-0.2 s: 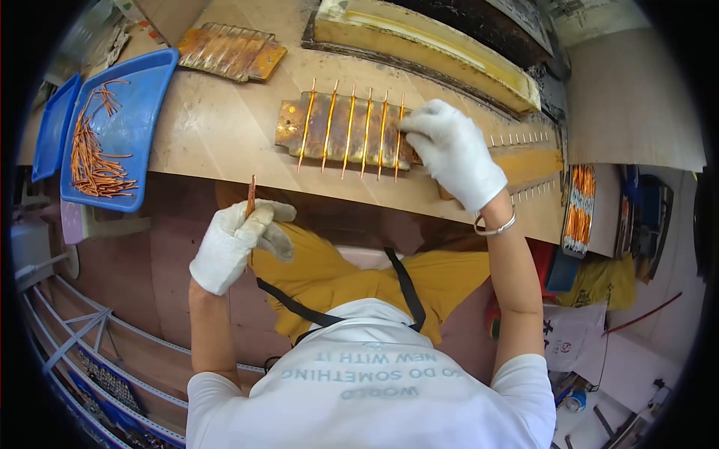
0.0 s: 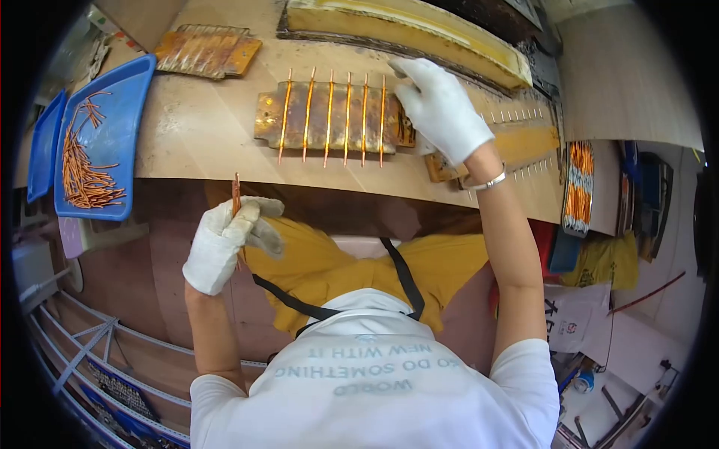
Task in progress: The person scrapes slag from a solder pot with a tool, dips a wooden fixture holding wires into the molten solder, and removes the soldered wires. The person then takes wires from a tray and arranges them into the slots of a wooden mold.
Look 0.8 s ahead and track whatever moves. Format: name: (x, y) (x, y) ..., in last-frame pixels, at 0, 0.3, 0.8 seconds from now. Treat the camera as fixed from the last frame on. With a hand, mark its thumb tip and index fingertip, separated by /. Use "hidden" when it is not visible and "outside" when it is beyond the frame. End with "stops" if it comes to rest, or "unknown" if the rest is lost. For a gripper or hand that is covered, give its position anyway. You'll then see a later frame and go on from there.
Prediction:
small bunch of copper wires: (236, 204) (227, 209) (218, 204)
left hand: (253, 201)/(273, 209) (244, 202)/(264, 208) (235, 191)/(257, 200)

